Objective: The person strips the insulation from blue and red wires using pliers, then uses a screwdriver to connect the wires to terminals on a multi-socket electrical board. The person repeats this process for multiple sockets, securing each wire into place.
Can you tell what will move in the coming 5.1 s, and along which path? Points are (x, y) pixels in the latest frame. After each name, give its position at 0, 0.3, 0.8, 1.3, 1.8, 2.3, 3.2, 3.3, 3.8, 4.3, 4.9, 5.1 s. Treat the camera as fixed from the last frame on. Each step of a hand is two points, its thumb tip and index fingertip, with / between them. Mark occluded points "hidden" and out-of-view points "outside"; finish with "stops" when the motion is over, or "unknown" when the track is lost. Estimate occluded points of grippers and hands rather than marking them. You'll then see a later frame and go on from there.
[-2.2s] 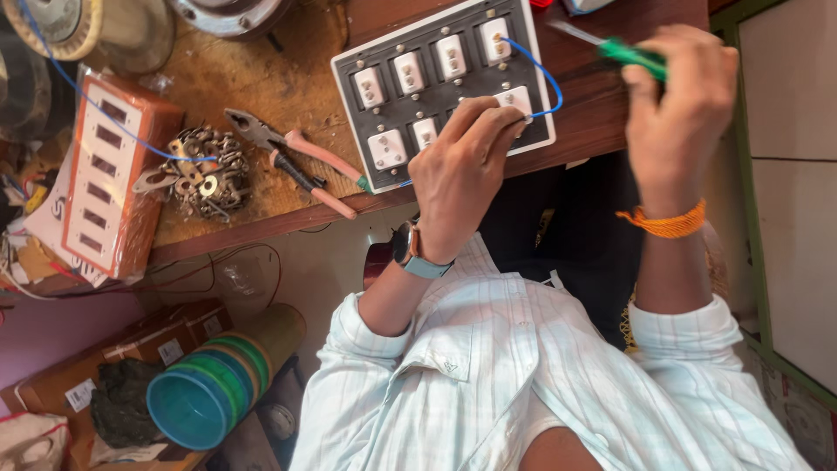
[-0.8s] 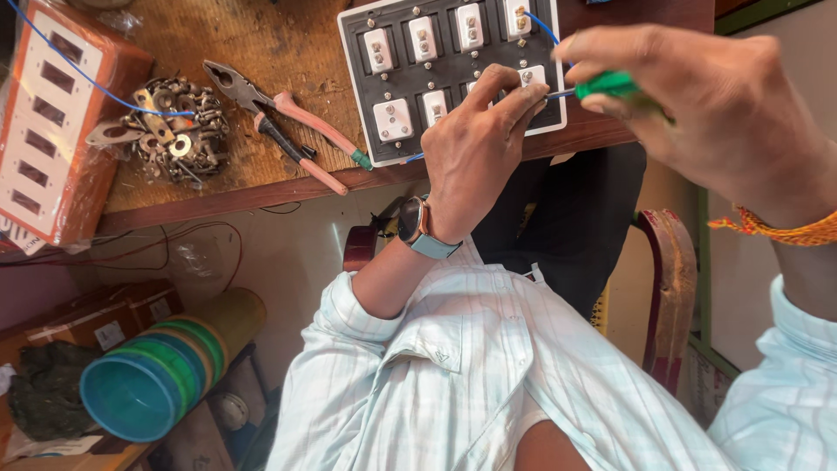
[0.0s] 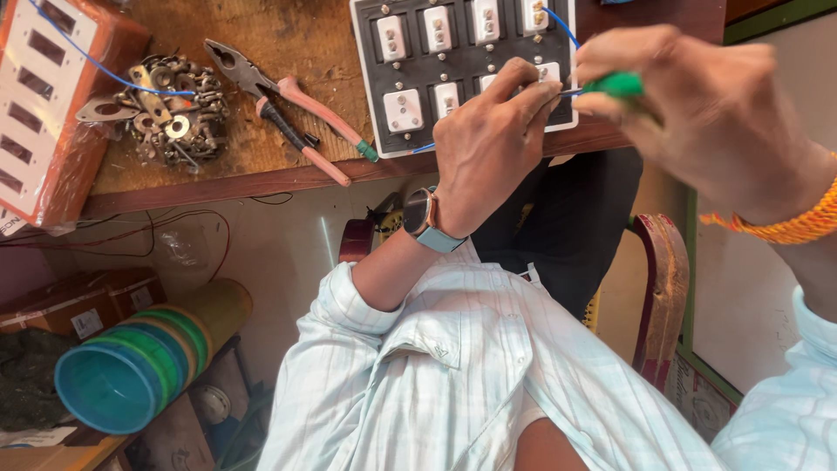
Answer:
green-handled screwdriver: (609, 86) (614, 74) (620, 80) (626, 58) (618, 82) (630, 76) (660, 155) (653, 163) (531, 124) (427, 112) (376, 144) (414, 117)
short blue wire: (425, 148) (427, 146) (427, 149) (427, 149) (427, 146) (433, 140) (489, 121) stops
left hand: (551, 98)/(551, 89) (553, 95)/(552, 87) (554, 96)/(551, 88) (554, 94)/(553, 83) (555, 97)/(552, 85) (557, 95)/(554, 83) (412, 123)/(418, 109) (415, 122)/(417, 113) (409, 130)/(412, 107) (405, 123)/(412, 106) (412, 126)/(412, 110) (414, 132)/(415, 112)
right hand: (578, 110)/(596, 58) (589, 97)/(616, 29) (587, 91)/(601, 39) (600, 80)/(642, 27) (586, 92)/(625, 56) (602, 88)/(656, 56) (684, 165)/(710, 120) (681, 168)/(703, 131) (523, 137)/(578, 74) (396, 115)/(421, 81) (400, 139)/(336, 128) (409, 128)/(373, 94)

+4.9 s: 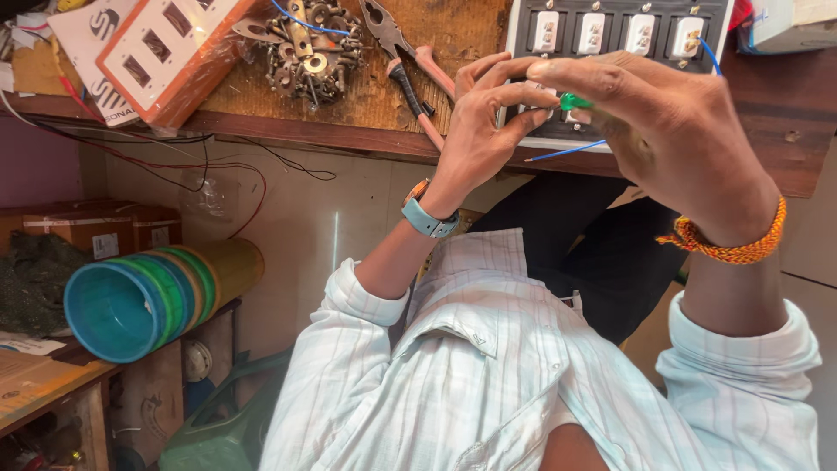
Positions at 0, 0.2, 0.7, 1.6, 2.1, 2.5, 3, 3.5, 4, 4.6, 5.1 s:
green-handled screwdriver: (572, 102) (595, 94) (657, 146) hidden hidden hidden hidden hidden hidden hidden hidden
short blue wire: (588, 145) (588, 145) (588, 145) (576, 119) (574, 117) (572, 117) (574, 117) (582, 119) stops
left hand: (544, 118)/(553, 103) (545, 124)/(557, 104) (548, 113)/(550, 95) (558, 113)/(571, 103) (557, 114)/(574, 102) (560, 117)/(576, 100) (573, 127)/(578, 83) (574, 120)/(584, 105) (578, 121)/(590, 71) (568, 119)/(575, 97) (562, 128)/(573, 93)
right hand: (584, 107)/(556, 73) (579, 105)/(571, 63) (622, 154)/(605, 145) (586, 119)/(598, 109) (586, 116)/(599, 105) (589, 115)/(603, 102) (597, 108)/(606, 100) (599, 109)/(614, 100) (601, 108)/(616, 105) (591, 109)/(602, 108) (583, 106)/(598, 104)

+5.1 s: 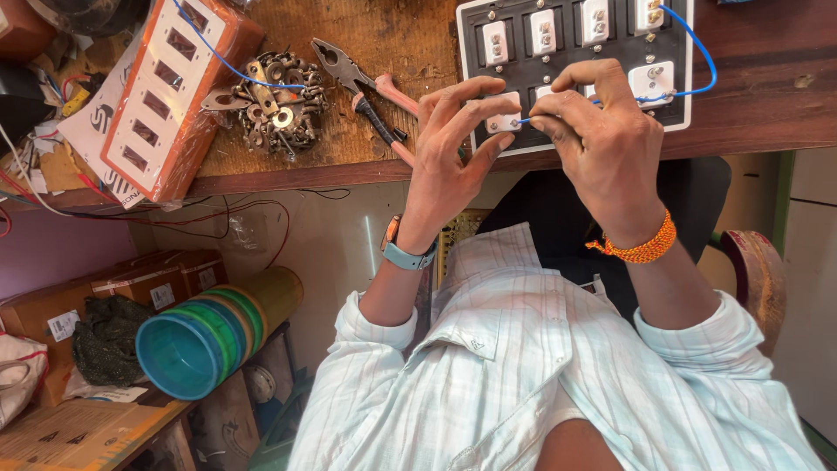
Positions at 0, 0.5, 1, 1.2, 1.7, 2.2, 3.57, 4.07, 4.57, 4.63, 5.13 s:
green-handled screwdriver: hidden hidden (801, 50) (740, 48) (715, 54) (736, 49) (757, 33) (738, 31) (738, 14) (739, 13) (752, 21)
short blue wire: (528, 120) (591, 113) (608, 110) (625, 114) (590, 115) stops
left hand: (513, 140)/(513, 107) (518, 132)/(512, 99) (524, 142)/(533, 125) (589, 127)/(605, 104) (544, 152)/(531, 121) (363, 138)/(363, 124) (368, 158)/(377, 160) (289, 94)/(276, 94) (289, 102)/(278, 85) (295, 111)/(290, 89) outside

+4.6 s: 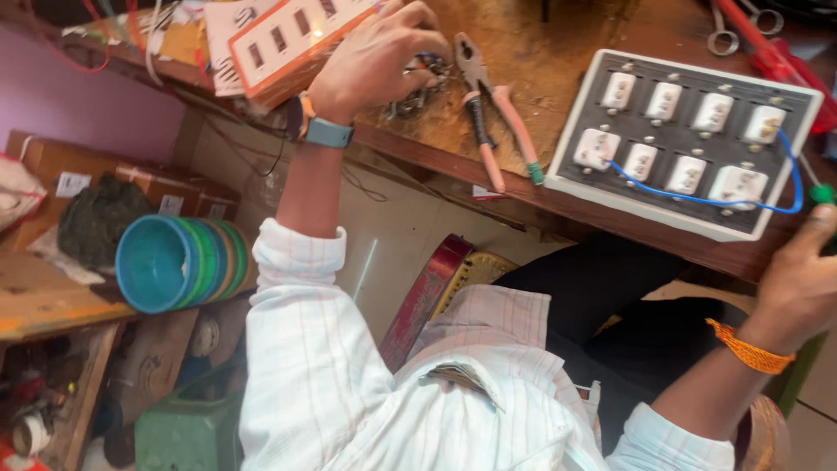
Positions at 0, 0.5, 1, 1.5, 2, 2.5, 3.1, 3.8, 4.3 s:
green-handled screwdriver: (821, 192) outside outside outside outside outside outside stops
long red wire: hidden hidden hidden hidden hidden outside (581, 159) (558, 193) (570, 141)
left hand: (434, 71)/(443, 51) outside outside outside outside outside (585, 235)/(616, 252) (556, 242)/(578, 249) (602, 279)/(647, 266)
right hand: (817, 217)/(825, 224) (819, 230)/(833, 223) (829, 229)/outside outside outside outside (641, 295)/(628, 268) (602, 281)/(606, 261) (627, 272)/(640, 261)

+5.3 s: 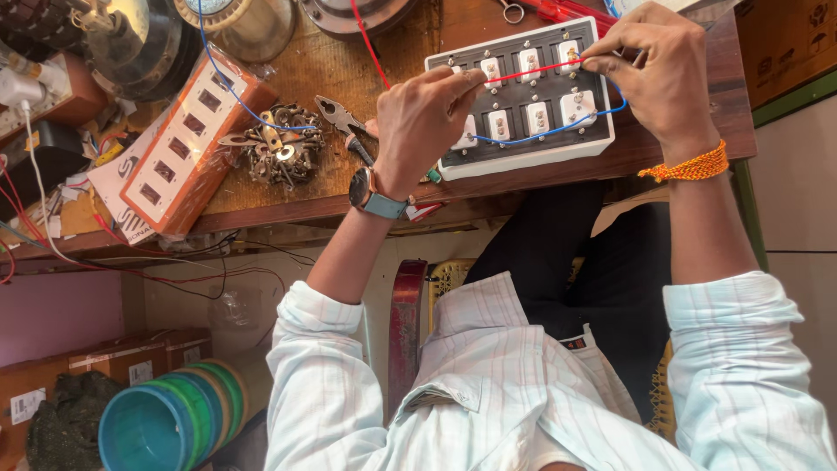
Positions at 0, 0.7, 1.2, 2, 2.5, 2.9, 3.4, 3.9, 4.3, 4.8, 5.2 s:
long red wire: (504, 79) (519, 78) (484, 53) (277, 149) (244, 141) (278, 120) (302, 150) (239, 183) (246, 180) (322, 178) (342, 117)
pink-handled pliers: (358, 133) (358, 133) (358, 133) (362, 140) (383, 131) (378, 159) (377, 194) (360, 197) (376, 191) (382, 188) (399, 181)
left hand: (480, 88)/(482, 79) (500, 88)/(495, 81) (465, 68)/(463, 62) (225, 161)/(224, 148) (170, 143)/(185, 134) (269, 142)/(261, 144) (289, 164)/(278, 165) (306, 195)/(294, 187) (315, 183)/(309, 181) (274, 192)/(254, 183) (332, 185)/(385, 181)
right hand: (590, 64)/(592, 55) (584, 65)/(598, 59) (651, 81)/(669, 57) (370, 208)/(360, 157) (388, 175)/(383, 130) (351, 202)/(335, 188) (356, 247)/(357, 207) (346, 246)/(347, 204) (360, 240)/(360, 206) (368, 235)/(370, 210) (411, 203)/(373, 227)

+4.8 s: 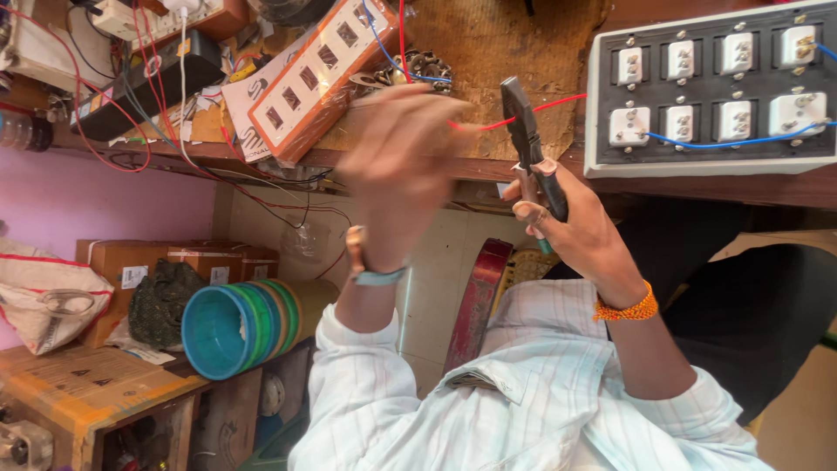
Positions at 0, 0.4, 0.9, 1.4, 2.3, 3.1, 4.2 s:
long red wire: (484, 127) (553, 64) (467, 75) (469, 93) (424, 117) (559, 126) (558, 124)
pink-handled pliers: (531, 154) (562, 158) (527, 185) (505, 226) (562, 218) (627, 151) (624, 154)
short piece of red wire: hidden hidden (452, 119) (423, 189) (432, 146) (557, 164) (557, 158)
left hand: (464, 129)/(449, 113) (502, 138)/(552, 148) (478, 124)/(487, 104) (425, 204)/(439, 200) (415, 137)/(415, 81) (553, 144)/(569, 138) (553, 123)/(565, 112)
right hand: (517, 201)/(518, 175) (597, 181)/(532, 195) (526, 227)/(502, 213) (530, 258)/(478, 252) (562, 262)/(552, 258) (562, 178)/(576, 179) (560, 185)/(572, 171)

